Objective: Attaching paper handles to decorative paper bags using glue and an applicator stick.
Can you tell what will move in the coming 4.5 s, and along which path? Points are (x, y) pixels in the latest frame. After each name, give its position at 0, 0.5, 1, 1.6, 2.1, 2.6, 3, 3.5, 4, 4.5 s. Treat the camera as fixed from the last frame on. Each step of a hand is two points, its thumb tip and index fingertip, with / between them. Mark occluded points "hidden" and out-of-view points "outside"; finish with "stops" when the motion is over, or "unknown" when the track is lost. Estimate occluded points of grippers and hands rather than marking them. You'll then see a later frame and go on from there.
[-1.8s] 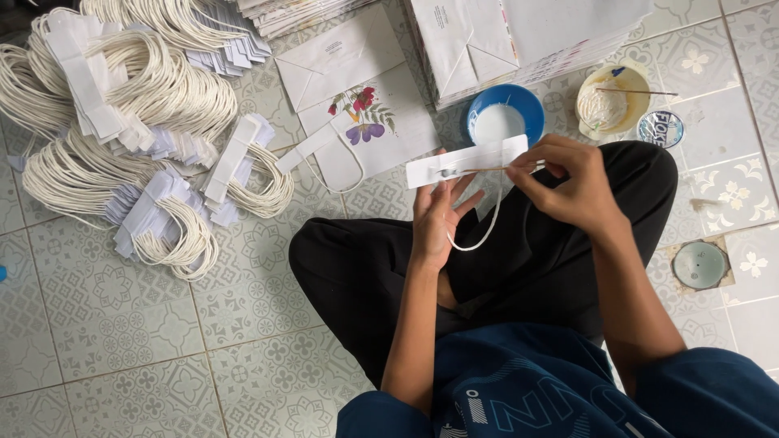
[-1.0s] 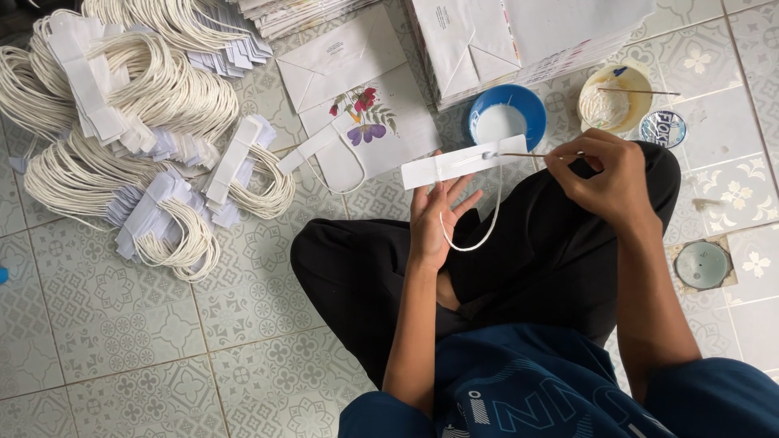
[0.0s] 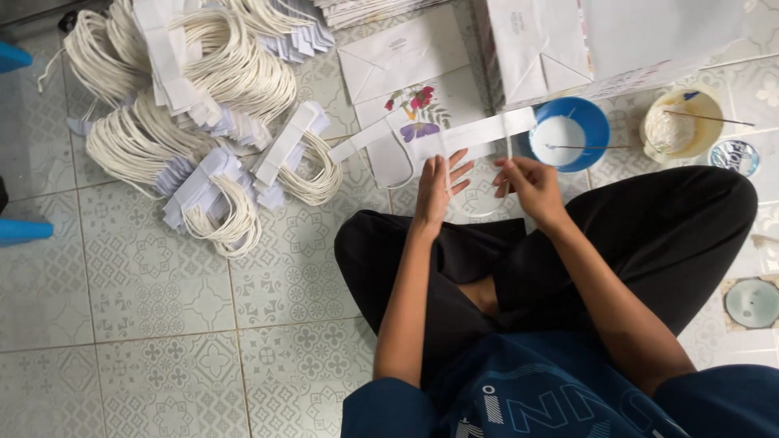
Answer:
white cord handle with paper strip: (472, 134) (505, 124) (502, 126) (497, 129) (498, 128) (498, 147) (453, 176) (448, 182) (451, 174) (453, 171)
white cord handle with paper strip: (368, 135) (368, 135) (381, 134) (400, 90) (398, 97) (383, 117) (384, 120) stops
left hand: (437, 155)/(450, 155) (398, 180)/(395, 176) (407, 191)/(404, 191) (421, 162)/(412, 143) (419, 186)/(420, 161) (415, 160)/(407, 164) (420, 156)/(413, 161) (421, 160)/(415, 164) (421, 161)/(417, 166) (426, 168)/(421, 170)
right hand: (505, 161)/(491, 165) (529, 153)/(519, 156) (526, 155)/(517, 155) (525, 155)/(515, 158) (524, 156)/(514, 157) (517, 186)/(509, 182) (471, 213)/(465, 206) (463, 217)/(472, 228) (463, 206)/(470, 215) (449, 205)/(456, 209)

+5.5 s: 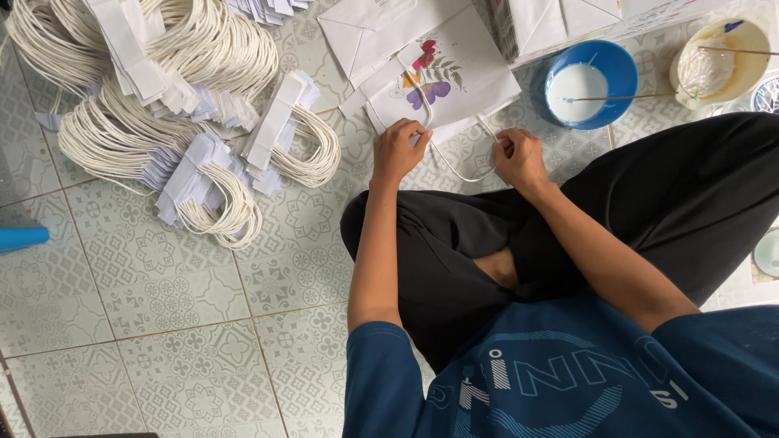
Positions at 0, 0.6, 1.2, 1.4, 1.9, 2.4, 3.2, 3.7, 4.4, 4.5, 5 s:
thin glue applicator stick: (618, 97) (618, 97) (618, 97) (618, 97) (618, 97) (618, 97) (618, 97) (618, 97) (618, 97) (618, 97) (593, 89)
white cord handle with paper strip: (455, 130) (455, 133) (455, 134) (455, 135) (464, 180) (445, 167) stops
white cord handle with paper strip: (381, 79) (380, 80) (380, 81) (380, 81) (379, 82) (366, 75) (365, 79) (374, 75) (503, 92) (506, 91) (466, 144)
white paper bag with flower print: (419, 58) (418, 60) (418, 60) (418, 61) (416, 60) (414, 69) (407, 66) (411, 55) (394, 58) stops
left hand: (426, 136)/(421, 138) (427, 138)/(421, 139) (427, 138)/(421, 139) (427, 137)/(420, 139) (428, 142)/(424, 141) (409, 146)/(408, 123) (402, 144)/(406, 124) (401, 138)/(404, 137) (476, 164)/(466, 165) (455, 153)/(480, 152) (436, 151)/(434, 127)
right hand: (497, 146)/(498, 139) (495, 146)/(496, 140) (494, 146)/(496, 141) (494, 147)/(495, 142) (491, 148)/(494, 141) (438, 160)/(433, 132) (401, 187)/(397, 164) (482, 121)/(490, 99) (547, 123)/(537, 122) (558, 127)/(546, 125) (596, 102)/(592, 87)

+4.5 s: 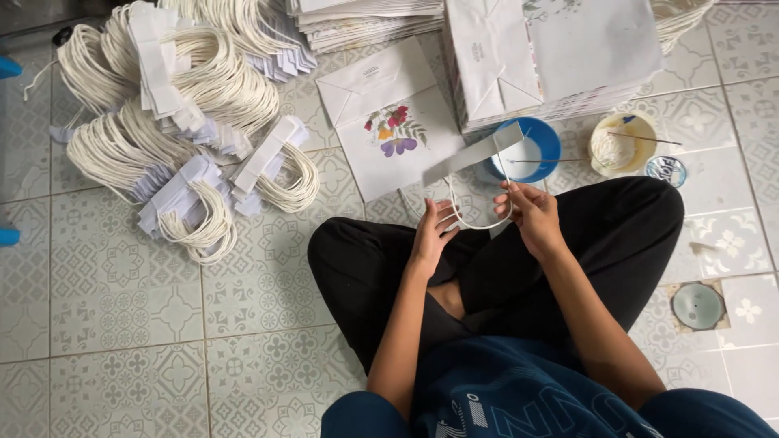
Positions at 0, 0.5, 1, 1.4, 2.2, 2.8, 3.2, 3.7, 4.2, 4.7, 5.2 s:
thin glue applicator stick: (544, 161) (534, 158) (524, 166) (542, 150) (565, 146) (490, 168) (489, 169) (503, 170) (522, 167) (538, 164) (483, 178)
white cord handle with paper strip: (472, 155) (437, 191) (439, 200) (441, 192) (457, 182) (486, 174) (490, 173) (489, 174) (484, 174) (477, 176) (485, 186)
left hand: (428, 196)/(449, 201) (412, 193)/(412, 175) (421, 202)/(417, 187) (425, 200)/(423, 192) (445, 194)/(446, 180) (469, 192)/(467, 173) (472, 193)/(467, 168) (472, 191)/(468, 167) (466, 193)/(462, 168) (459, 195)/(455, 170) (470, 201)/(467, 177)
right hand: (510, 186)/(502, 184) (539, 171)/(536, 160) (540, 172)/(536, 167) (566, 158)/(562, 154) (583, 160)/(583, 155) (523, 182)/(520, 173) (523, 185)/(522, 176) (533, 189)/(532, 180) (552, 187)/(553, 178) (564, 180)/(567, 178) (514, 192)/(514, 184)

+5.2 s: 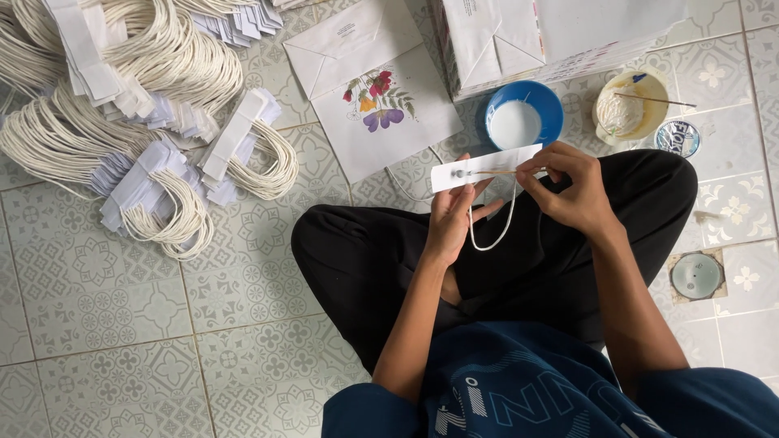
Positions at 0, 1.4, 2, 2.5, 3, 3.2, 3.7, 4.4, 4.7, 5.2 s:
thin glue applicator stick: (493, 173) (525, 164) (548, 157) (562, 140) (521, 164) stops
white cord handle with paper strip: (408, 195) (408, 195) (408, 195) (408, 195) (408, 195) (408, 195) (408, 195) (396, 209) (402, 207) (415, 203)
white cord handle with paper strip: (487, 167) (485, 165) (475, 164) (424, 149) (440, 135) (445, 131) (568, 38) (579, 51) (559, 58) (525, 84)
white paper bag with flower print: (372, 86) (372, 86) (372, 86) (372, 86) (372, 86) (372, 86) (372, 86) (355, 71) (351, 75) (368, 79)
left hand: (471, 186)/(465, 156) (466, 186)/(460, 155) (456, 184)/(452, 155) (410, 170)/(400, 150) (423, 160)/(417, 140) (424, 160)/(420, 144) (382, 161)/(335, 147) (329, 150)/(324, 146) (434, 118)/(411, 90) (361, 180)/(371, 152)
right hand: (522, 176)/(521, 167) (551, 171)/(550, 162) (569, 167)/(571, 159) (555, 143)/(559, 115) (502, 143)/(508, 142) (486, 155)/(483, 151) (572, 101)/(563, 93) (574, 115)/(565, 107) (572, 115)/(563, 109) (558, 123)/(546, 117)

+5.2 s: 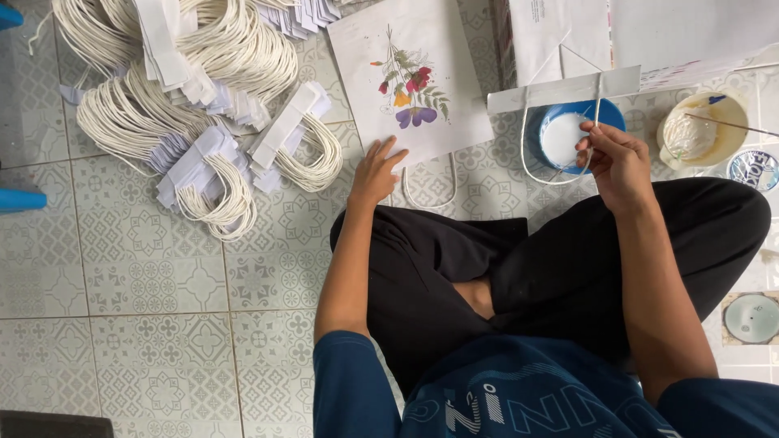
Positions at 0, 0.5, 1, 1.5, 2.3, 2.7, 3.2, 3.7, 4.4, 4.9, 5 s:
white cord handle with paper strip: (431, 204) (431, 204) (431, 204) (431, 204) (416, 128) (411, 123) (406, 120) (409, 125) (436, 188) stops
white cord handle with paper strip: (564, 90) (556, 92) (563, 93) (572, 89) (546, 122) (451, 160) (432, 156) (438, 148) (452, 153) (468, 211) (463, 209)
left hand: (393, 178)/(405, 151) (411, 176)/(411, 160) (402, 175)/(402, 151) (391, 162)/(395, 162) (394, 145)/(393, 132) (398, 144)/(400, 133) (399, 145)/(401, 132) (403, 147)/(405, 135) (412, 162)/(420, 154) (423, 170)/(424, 165) (424, 171)/(424, 165)
right hand: (596, 132)/(583, 125) (591, 131)/(578, 126) (594, 132)/(583, 126) (606, 128)/(593, 123) (582, 162)/(569, 159) (483, 186)/(479, 181) (454, 183)/(446, 178) (447, 179)/(457, 196) (445, 176)/(443, 182) (480, 227)/(482, 214) (486, 213)/(491, 201)

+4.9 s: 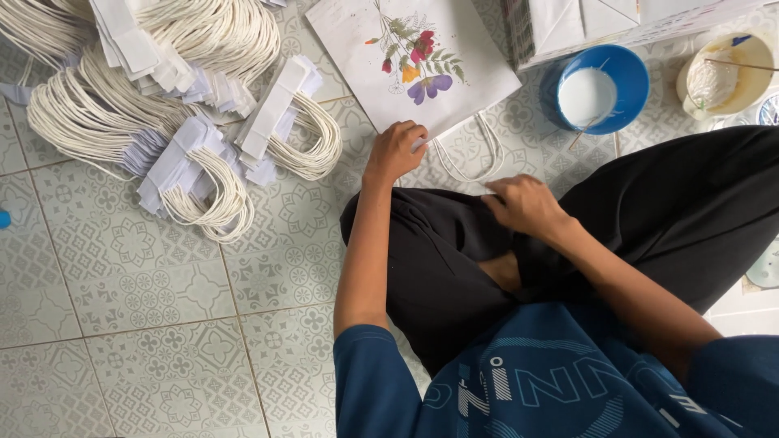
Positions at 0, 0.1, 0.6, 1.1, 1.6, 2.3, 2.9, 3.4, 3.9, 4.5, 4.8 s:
white cord handle with paper strip: (472, 178) (472, 178) (472, 174) (479, 178) (477, 178) (483, 177) stops
left hand: (422, 145)/(423, 139) (424, 146)/(424, 140) (431, 150)/(448, 145) (440, 156)/(443, 152) (440, 156)/(440, 153) (436, 151)/(445, 149) (430, 134)/(433, 133) (426, 150)/(434, 130) (426, 145)/(430, 132) stops
right hand: (489, 200)/(490, 186) (494, 184)/(498, 171) (471, 178)/(482, 174) (489, 180)/(494, 174) (488, 185)/(489, 174) (483, 182)/(490, 175) (486, 169)/(483, 174) (485, 172)/(484, 174) stops

